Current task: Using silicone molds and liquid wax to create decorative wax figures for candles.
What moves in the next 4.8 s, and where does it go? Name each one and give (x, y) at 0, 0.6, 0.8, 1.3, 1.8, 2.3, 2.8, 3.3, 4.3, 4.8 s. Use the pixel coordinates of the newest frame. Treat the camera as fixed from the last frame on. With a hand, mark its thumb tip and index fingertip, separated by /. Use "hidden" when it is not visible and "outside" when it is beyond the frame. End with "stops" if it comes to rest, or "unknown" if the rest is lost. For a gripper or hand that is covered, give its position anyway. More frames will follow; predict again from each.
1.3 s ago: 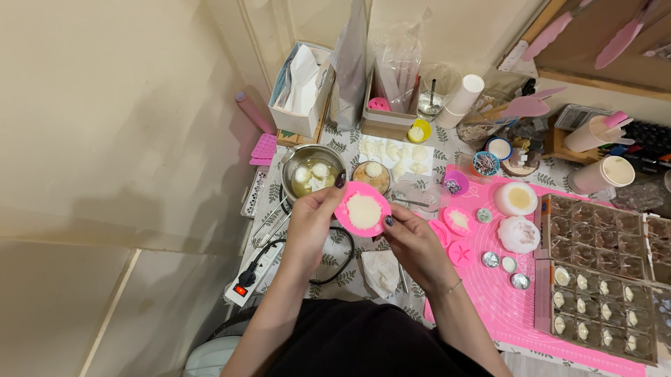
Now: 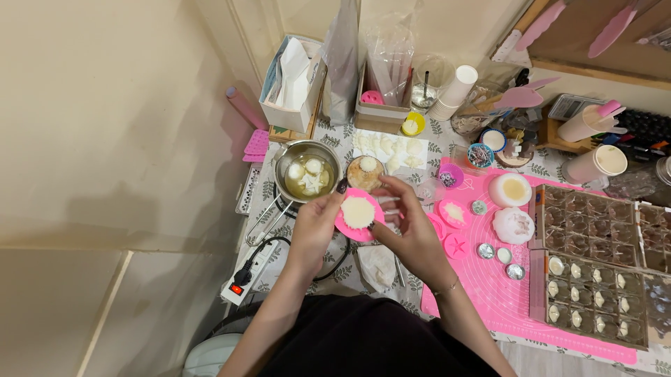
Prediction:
pink oval silicone mold: (359, 215) (349, 214) (346, 212) (334, 208) (340, 211) (333, 205) (335, 206) (322, 198) (310, 200) (329, 213)
white spiky wax figure: (358, 212) (361, 179) (362, 170) (361, 170) (375, 168) (383, 166) (386, 202) (400, 204) (403, 195) (419, 180)
left hand: (337, 193)/(353, 202) (334, 188)/(344, 199) (328, 186)/(340, 197) (313, 184)/(328, 195) (319, 187)/(334, 199) (307, 187)/(321, 197) (304, 192)/(323, 193) (288, 191)/(305, 185) (277, 193)/(293, 187) (286, 199)/(310, 197)
right hand: (371, 227)/(374, 186) (379, 189)/(374, 177) (386, 171)/(374, 165) (389, 166)/(368, 159) (407, 172)/(383, 161) (405, 186)/(389, 157) (412, 212)/(393, 183) (419, 212)/(408, 184) (411, 209)/(411, 175) (448, 206)/(420, 171)

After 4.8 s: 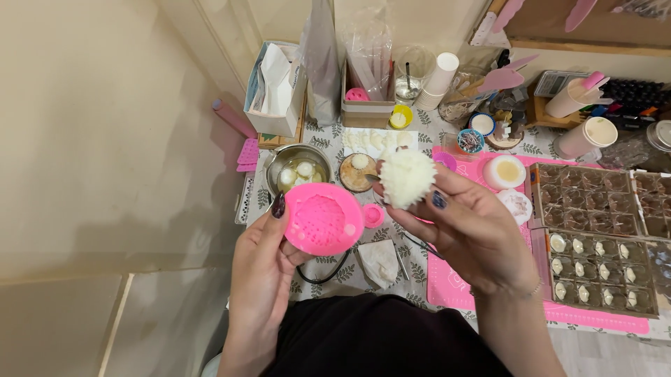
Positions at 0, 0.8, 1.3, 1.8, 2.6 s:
pink oval silicone mold: (323, 219) (320, 207) (311, 203) (311, 207) (315, 213)
white spiky wax figure: (407, 177) (405, 174) (385, 187) (385, 191) (400, 206)
left hand: (278, 210)/(303, 205) (277, 209)/(299, 203) (268, 207)/(290, 196) stops
right hand: (437, 201)/(407, 168) (431, 190)/(407, 162) (415, 201)/(396, 171) (429, 202)/(401, 173) (435, 209)/(388, 189)

